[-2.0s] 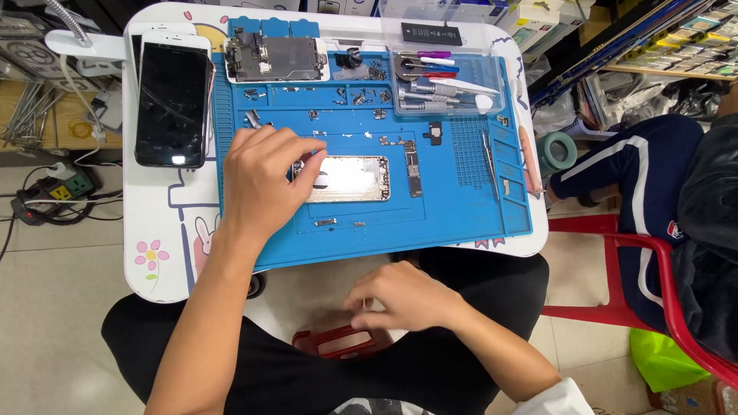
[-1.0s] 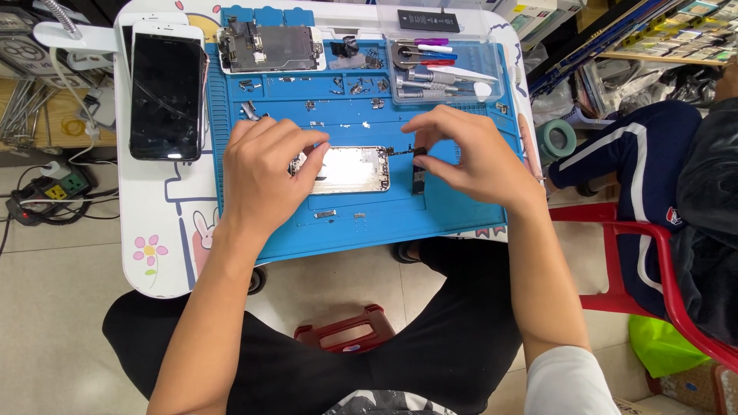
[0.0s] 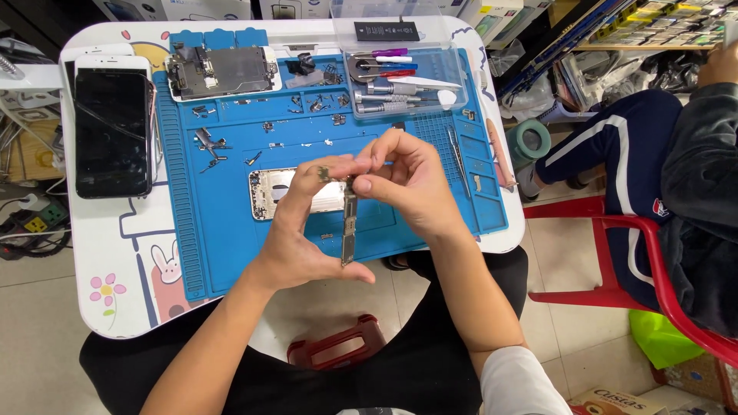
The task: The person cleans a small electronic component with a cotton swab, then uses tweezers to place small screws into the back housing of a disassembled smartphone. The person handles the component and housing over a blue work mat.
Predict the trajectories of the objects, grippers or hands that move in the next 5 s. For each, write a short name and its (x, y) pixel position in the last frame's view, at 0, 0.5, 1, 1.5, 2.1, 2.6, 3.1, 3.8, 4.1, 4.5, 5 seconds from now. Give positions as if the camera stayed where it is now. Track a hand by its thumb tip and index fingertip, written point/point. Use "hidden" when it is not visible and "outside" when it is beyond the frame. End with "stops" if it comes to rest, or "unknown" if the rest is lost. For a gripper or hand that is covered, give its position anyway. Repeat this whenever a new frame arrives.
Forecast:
phone logic board: (349, 214) (292, 167) (278, 182) (271, 191) (273, 198) (271, 198) (265, 193) (273, 201) (280, 193) stops
white toothbrush: (495, 151) (498, 151) (364, 178) (344, 168) (344, 173) (348, 174) (341, 199) (345, 182) (355, 159) (351, 171) (352, 158)
left hand: (380, 286)/(352, 167) (323, 231)/(271, 115) (310, 243)/(263, 129) (289, 262)/(259, 135) (288, 278)/(261, 137) (289, 274)/(260, 137) (288, 273)/(247, 135) (284, 284)/(262, 142) (295, 268)/(267, 135) (292, 269)/(266, 130) (298, 263)/(265, 130)
right hand: (354, 182)/(376, 168) (496, 127)/(499, 139) (384, 172)/(366, 161) (362, 166)/(348, 160) (366, 175)/(353, 165) (368, 172)/(354, 164) (360, 196)/(347, 190) (363, 180)/(351, 172) (375, 160)/(365, 154) (369, 169)/(357, 162) (369, 159)/(359, 150)

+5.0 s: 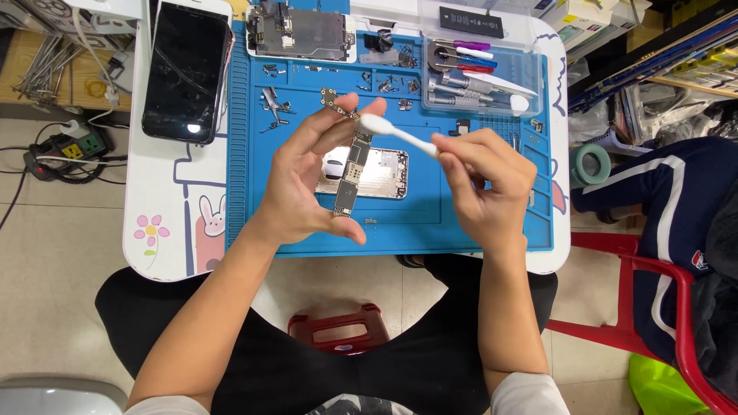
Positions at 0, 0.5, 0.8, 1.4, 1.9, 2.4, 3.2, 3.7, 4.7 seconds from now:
white toothbrush: (429, 148) (425, 151) (418, 162) (419, 157) (414, 171) (419, 162) (430, 148) (417, 159) (421, 162)
right hand: (444, 152)/(434, 140) (441, 157)/(433, 145) (434, 162)/(423, 152) (437, 160)/(428, 147) (430, 173)/(419, 162) (436, 165)/(426, 152) (442, 152)/(439, 142) (431, 164)/(427, 152) (432, 164)/(426, 155)

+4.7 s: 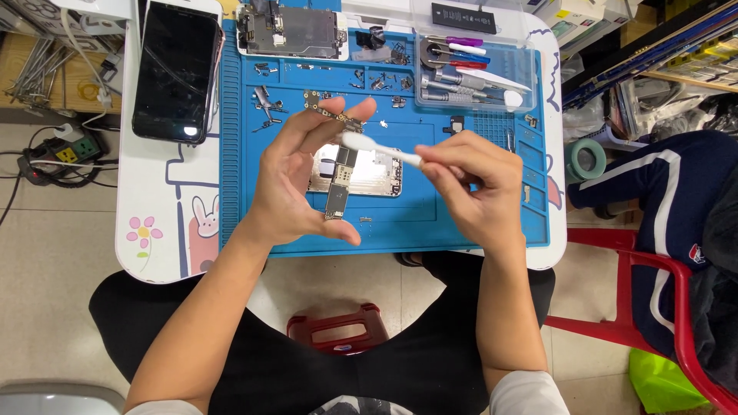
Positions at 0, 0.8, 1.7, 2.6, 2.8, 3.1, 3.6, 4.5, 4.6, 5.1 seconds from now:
white toothbrush: (413, 159) (415, 152) (424, 147) (406, 163) (410, 159) (418, 146) (423, 143) (410, 155) (415, 147) (412, 154)
left hand: (350, 248)/(338, 112) (353, 248)/(342, 107) (354, 248)/(339, 103) (365, 256)/(344, 106) (363, 259)/(343, 108) stops
right hand: (424, 161)/(418, 152) (429, 156)/(423, 146) (435, 149)/(428, 138) (415, 159)/(406, 155) (420, 156)/(411, 151) (431, 146)/(422, 138) (436, 144)/(427, 133) (418, 152)/(410, 147) (426, 147)/(418, 140) (423, 153)/(415, 145)

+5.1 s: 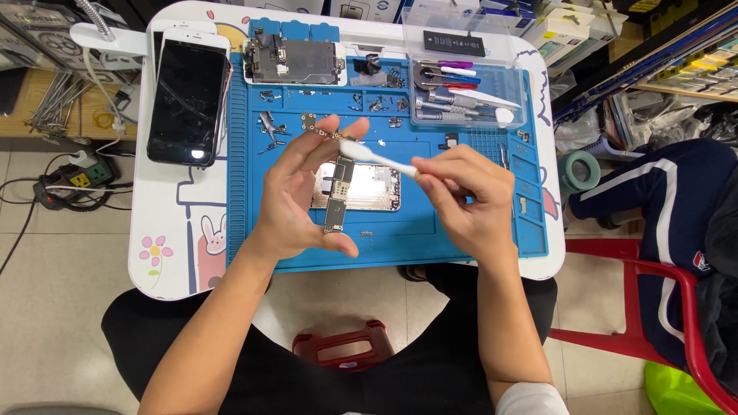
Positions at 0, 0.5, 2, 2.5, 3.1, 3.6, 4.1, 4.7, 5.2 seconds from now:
phone logic board: (341, 183) (340, 182) (308, 145) (315, 155) (308, 168) (315, 169) (326, 182) (336, 180) (330, 174)
white toothbrush: (408, 169) (404, 175) (456, 385) outside hidden hidden (430, 228) (392, 207) (391, 213)
left hand: (360, 271)/(338, 128) (362, 267)/(338, 122) (332, 194)/(287, 87) (338, 211)/(293, 98) (328, 228)/(290, 111) (336, 230)/(299, 107) (340, 253)/(319, 114) (358, 269)/(333, 123) (352, 263)/(320, 118)
right hand: (418, 168)/(411, 161) (414, 172)/(405, 167) (397, 411)/(395, 397) outside outside outside (426, 240)/(406, 233) (383, 205)/(377, 200) (385, 209)/(377, 205)

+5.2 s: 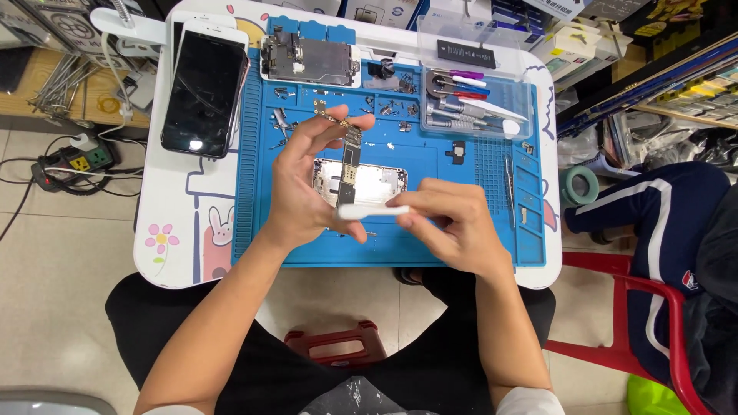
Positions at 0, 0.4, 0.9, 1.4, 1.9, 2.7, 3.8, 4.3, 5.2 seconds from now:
phone logic board: (349, 168) (350, 177) (360, 180) (361, 181) (364, 186) (386, 211) (359, 193) (364, 192) (354, 181)
white toothbrush: (404, 210) (396, 217) (422, 172) (419, 182) (444, 152) (465, 156) (420, 173) (412, 202) (427, 167)
left hand: (365, 255)/(343, 114) (368, 263)/(346, 121) (380, 258)/(363, 122) (394, 233)/(377, 128) (387, 248)/(381, 133) (410, 274)/(411, 152) (378, 247)/(371, 140) (375, 257)/(375, 137) (372, 243)/(368, 127)
right hand: (398, 206)/(390, 201) (386, 219)/(377, 216) (414, 178)/(407, 174) (416, 185)/(410, 183) (444, 154)/(441, 143) (426, 166)/(414, 184) (419, 178)/(411, 183) (410, 201)/(406, 206) (428, 167)/(423, 168)

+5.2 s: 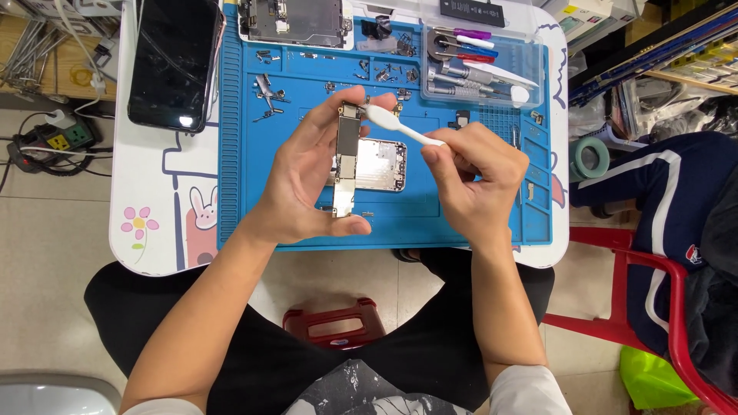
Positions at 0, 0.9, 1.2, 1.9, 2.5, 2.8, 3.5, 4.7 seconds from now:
phone logic board: (346, 158) (355, 158) (347, 154) (354, 159) (366, 167) (360, 168) (347, 162) (359, 179)
white toothbrush: (429, 141) (442, 129) (435, 137) (452, 117) (433, 147) (422, 175) (406, 185) (425, 168)
left hand: (369, 229)/(361, 94) (378, 228)/(364, 101) (376, 224)/(357, 96) (383, 221)/(360, 99) (388, 232)/(379, 108) (382, 240)/(377, 111) (365, 239)/(362, 104) (372, 253)/(373, 121)
right hand: (431, 140)/(425, 142) (441, 135)/(435, 141) (434, 139)/(429, 140) (456, 126)/(449, 134) (430, 152)/(428, 155) (423, 169)/(419, 173) (405, 188)/(403, 189) (425, 169)/(420, 175)

